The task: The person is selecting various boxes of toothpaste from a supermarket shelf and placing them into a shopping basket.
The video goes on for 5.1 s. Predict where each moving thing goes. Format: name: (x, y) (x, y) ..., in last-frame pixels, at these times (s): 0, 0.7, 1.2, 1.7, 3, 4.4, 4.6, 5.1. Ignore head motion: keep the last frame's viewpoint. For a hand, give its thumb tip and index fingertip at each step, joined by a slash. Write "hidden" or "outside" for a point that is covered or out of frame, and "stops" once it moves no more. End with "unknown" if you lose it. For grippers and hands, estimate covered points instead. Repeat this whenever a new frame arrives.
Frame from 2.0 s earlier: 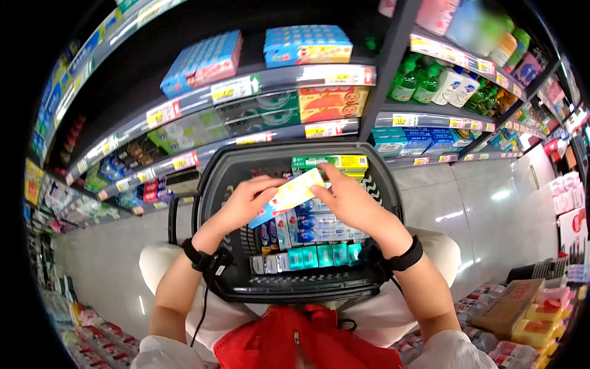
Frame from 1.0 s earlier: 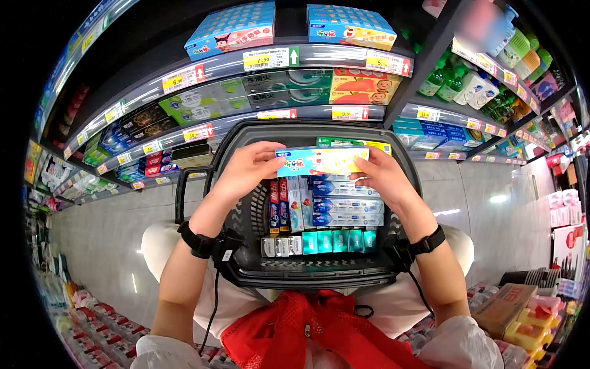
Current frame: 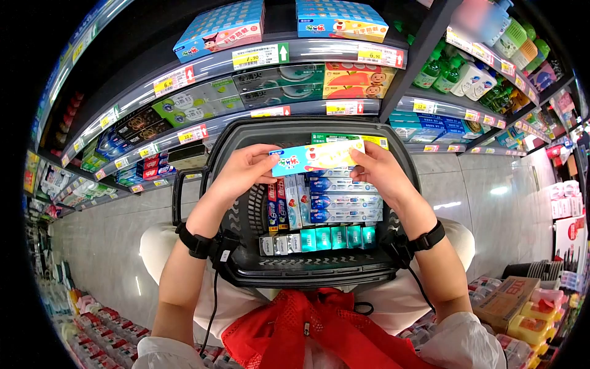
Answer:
blue and yellow children's toothpaste box: (317, 158) (316, 157) (314, 157) outside (327, 0) hidden hidden hidden
row of blue and yellow toothpaste boxes: (339, 13) (339, 13) (339, 13) (339, 13) (339, 13) outside outside (216, 5)
blue and yellow children's toothpaste box: (342, 29) (342, 29) (342, 29) (342, 29) (342, 29) (344, 9) (301, 4) (215, 27)
right hand: (352, 146)/(346, 148) (350, 150)/(349, 143) (344, 167)/(344, 141) outside outside/(362, 1) outside outside outside

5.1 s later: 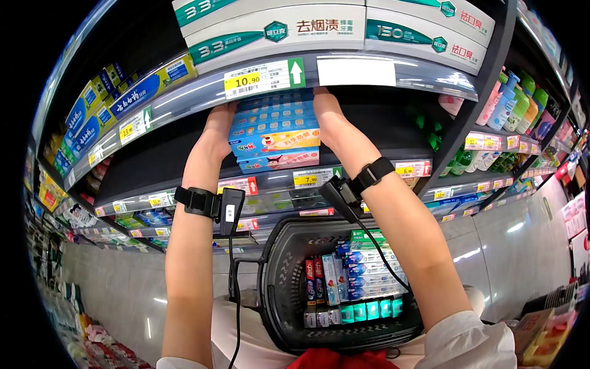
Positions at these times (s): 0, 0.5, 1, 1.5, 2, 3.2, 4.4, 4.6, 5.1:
row of blue and yellow toothpaste boxes: (275, 118) (275, 123) (275, 122) (276, 120) (276, 121) (291, 118) (390, 112) stops
row of blue and pink toothpaste boxes: (278, 161) (278, 161) (278, 161) (278, 164) (278, 163) (296, 157) (398, 150) (396, 149) (391, 149)
blue and yellow children's toothpaste box: (276, 142) (274, 149) (274, 146) (275, 147) (275, 147) (292, 143) (396, 136) (394, 135) (390, 134)
left hand: (229, 94)/(241, 91) (226, 104)/(243, 101) (227, 100)/(244, 102) (224, 110)/(244, 114) (228, 111)/(252, 118) (243, 106)/(271, 113) (347, 93)/(368, 106) (344, 93)/(363, 105) (340, 91)/(359, 104)
right hand: (318, 76)/(299, 89) (313, 86)/(303, 96) (315, 85)/(303, 94) (326, 93)/(301, 102) (322, 94)/(299, 104) (337, 90)/(312, 98) (424, 96)/(408, 105) (425, 97)/(407, 105) (432, 102)/(407, 103)

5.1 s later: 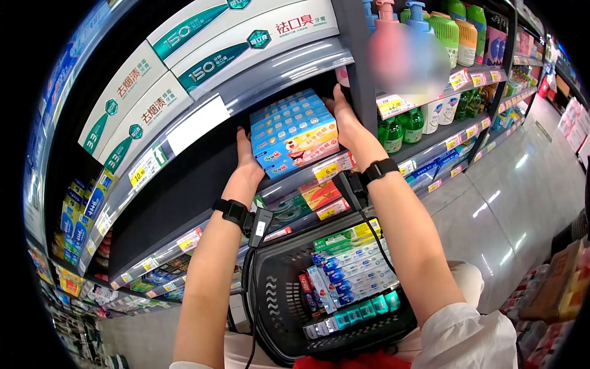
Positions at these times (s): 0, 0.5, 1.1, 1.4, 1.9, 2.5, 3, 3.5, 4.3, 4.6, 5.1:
row of blue and yellow toothpaste boxes: (291, 119) (289, 119) (292, 120) (295, 120) (301, 119) (307, 117) (306, 115) (310, 111) stops
row of blue and pink toothpaste boxes: (302, 157) (307, 163) (314, 153) (324, 152) (339, 152) (344, 148) (335, 147) (355, 160) stops
blue and yellow children's toothpaste box: (297, 142) (382, 291) (382, 291) (382, 291) (382, 291) (382, 291) (382, 291) (382, 291) (370, 293) (370, 282) (342, 263)
left hand: (239, 123)/(267, 122) (240, 124)/(268, 122) (242, 124)/(268, 122) (244, 123)/(269, 121) (250, 120)/(273, 120) (256, 116)/(282, 117) (253, 117)/(279, 116) (232, 139)/(252, 127) (352, 302)/(351, 288) (351, 286)/(349, 281) (318, 277)/(316, 260)
right hand: (335, 84)/(317, 97) (369, 125)/(359, 118) (361, 206)/(370, 174) (352, 226)/(363, 204) (356, 224)/(368, 203) (354, 223)/(369, 201) (353, 221)/(366, 199) (379, 198)/(389, 180) (371, 202)/(378, 187) (373, 204)/(382, 190) (351, 240)/(344, 230)

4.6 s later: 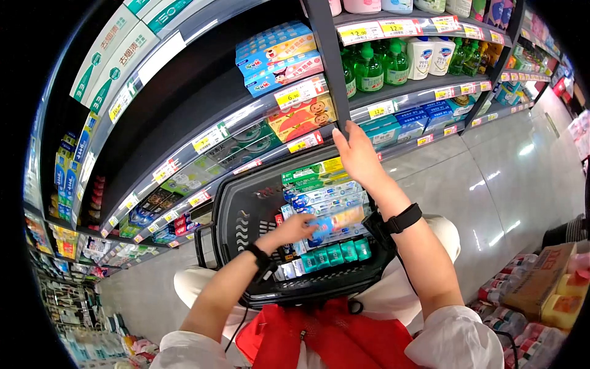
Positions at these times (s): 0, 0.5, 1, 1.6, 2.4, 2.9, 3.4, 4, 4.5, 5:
blue and yellow children's toothpaste box: (336, 221) (290, 183) (271, 47) (283, 55) (286, 55) (285, 54) (287, 55) (287, 53) (289, 53) (343, 37)
left hand: (317, 225)/(317, 220) (271, 202)/(270, 185) (238, 71)/(237, 54) (257, 62)/(256, 49) (272, 64)/(263, 42) (290, 64)/(277, 34) (299, 58)/(286, 33) (299, 57)/(300, 29) (301, 62)/(297, 31) (264, 237)/(262, 217)
right hand: (334, 130)/(349, 120) (304, 163)/(301, 155) (321, 137)/(324, 106) (316, 140)/(317, 112) (310, 146)/(314, 117) (310, 147)/(314, 118) (306, 150)/(310, 122) (302, 152)/(307, 125) (301, 151)/(307, 125) (348, 149)/(358, 137)

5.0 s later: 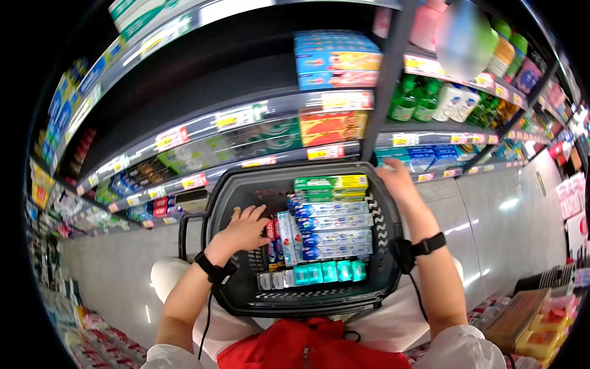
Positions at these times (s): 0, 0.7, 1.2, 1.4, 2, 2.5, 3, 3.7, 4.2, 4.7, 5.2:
green and yellow toothpaste boxes: (331, 186) (331, 186) (331, 186) (331, 186) (331, 186) (331, 186) (331, 186) (316, 200) (311, 203) (281, 241) (253, 246)
left hand: (266, 240)/(267, 218) (240, 267)/(245, 249) (227, 242)/(227, 224) (231, 238)/(229, 222) (231, 223)/(229, 210) (232, 229)/(230, 218) (236, 231)/(233, 219) (260, 234)/(260, 221) (259, 240)/(261, 223) (272, 255)/(282, 218) (261, 241)/(251, 221)
right hand: (376, 168)/(384, 160) (378, 206)/(382, 202) (380, 206)/(380, 203) (380, 203)/(380, 202) (377, 199)/(378, 197) (377, 200)/(374, 199) (376, 187)/(383, 176) (342, 206)/(334, 190) (338, 219)/(332, 207) (297, 249)/(292, 235) (332, 207)/(333, 176)

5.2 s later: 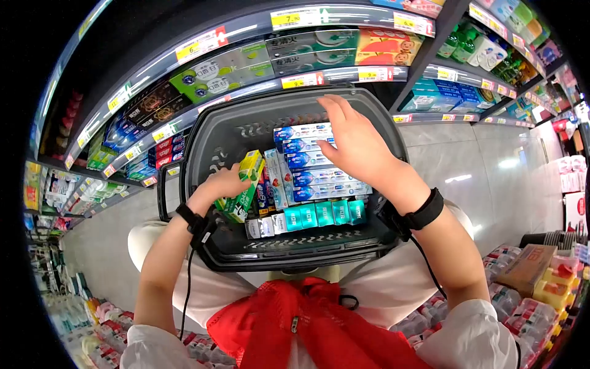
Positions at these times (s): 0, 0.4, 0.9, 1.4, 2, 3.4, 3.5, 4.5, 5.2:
green and yellow toothpaste boxes: (241, 186) (255, 190) stops
blue and white Crest toothpaste box: (312, 145) (312, 145) (330, 150) (320, 180) (266, 114) (268, 124) (268, 122) outside outside
left hand: (250, 180)/(239, 158) (257, 177)/(243, 164) (306, 171)/(310, 151) (280, 163)/(278, 165) (188, 108)/(226, 104) (208, 116)/(235, 131) (208, 116)/(235, 133) (203, 32)/outside outside
right hand: (326, 137)/(327, 99) (353, 142)/(358, 104) (375, 133)/(385, 102) (381, 120)/(398, 104) (351, 63)/(329, 70) (349, 72)/(324, 74) (349, 73)/(326, 73) (333, 60)/(364, 27) (343, 65)/(360, 40)

